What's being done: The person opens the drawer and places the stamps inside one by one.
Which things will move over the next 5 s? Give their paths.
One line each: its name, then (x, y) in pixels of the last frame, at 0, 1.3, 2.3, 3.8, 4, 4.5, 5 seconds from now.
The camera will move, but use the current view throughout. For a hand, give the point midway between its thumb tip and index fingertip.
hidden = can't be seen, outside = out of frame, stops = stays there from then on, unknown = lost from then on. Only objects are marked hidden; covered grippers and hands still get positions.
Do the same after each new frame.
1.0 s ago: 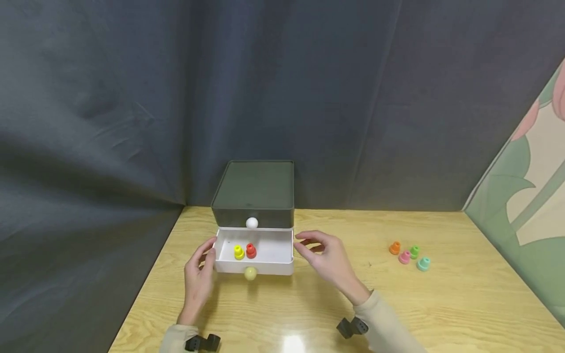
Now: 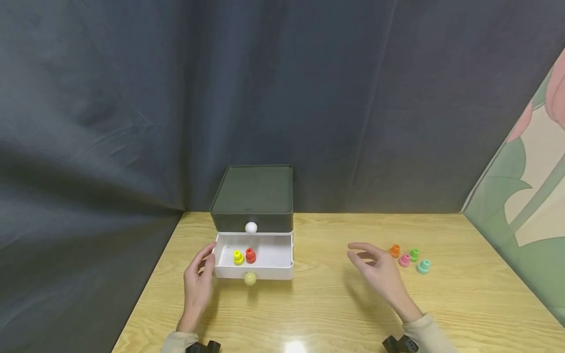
right hand: (354, 249) (407, 256) (433, 257) (435, 262) (434, 261) (435, 261) (425, 256)

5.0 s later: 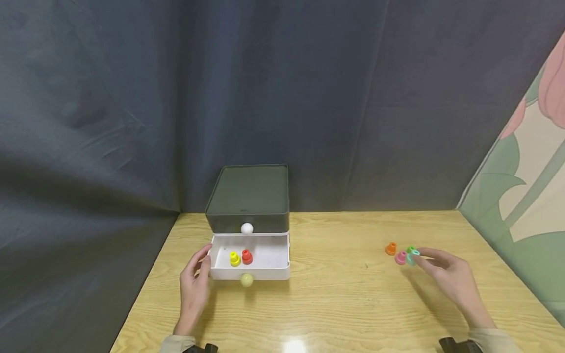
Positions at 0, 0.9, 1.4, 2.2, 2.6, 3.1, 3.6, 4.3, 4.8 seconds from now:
teal stamp: (412, 257) (389, 252) (372, 253) (342, 253) (331, 253) (317, 252) (304, 248) (282, 245) (267, 247)
right hand: (422, 254) (398, 248) (382, 247) (351, 248) (340, 249) (324, 250) (311, 246) (290, 244) (273, 246)

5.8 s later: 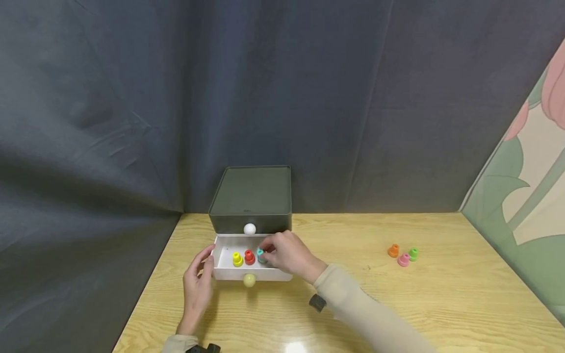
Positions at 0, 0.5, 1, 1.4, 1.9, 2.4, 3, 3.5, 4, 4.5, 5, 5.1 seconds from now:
white drawer with yellow-green knob: (252, 261) (252, 261) (252, 261) (252, 261) (252, 261) (252, 261) (252, 261) (253, 259) (253, 255) (253, 251) stops
left hand: (218, 251) (218, 251) (218, 251) (219, 251) (218, 254) (242, 277) (255, 283) (256, 280) (256, 271) (257, 265) (258, 259) (258, 258)
right hand: (266, 255) (266, 255) (272, 247) (300, 240) (341, 246) (370, 256) (380, 262) (380, 266) (381, 269) (381, 271) stops

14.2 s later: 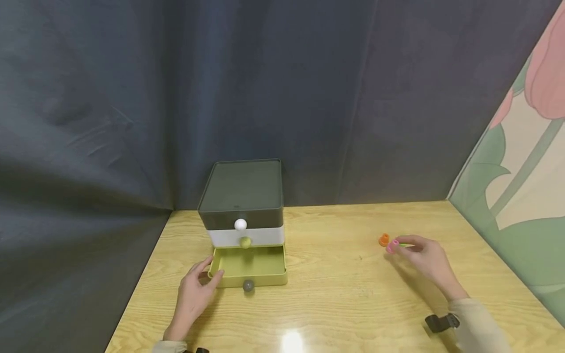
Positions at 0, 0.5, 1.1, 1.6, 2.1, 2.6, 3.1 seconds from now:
pink stamp: (392, 246) (382, 248) (366, 248) (350, 249) (332, 251) (309, 254) (283, 257)
right hand: (399, 244) (387, 244) (374, 244) (359, 245) (340, 249) (317, 251) (290, 256)

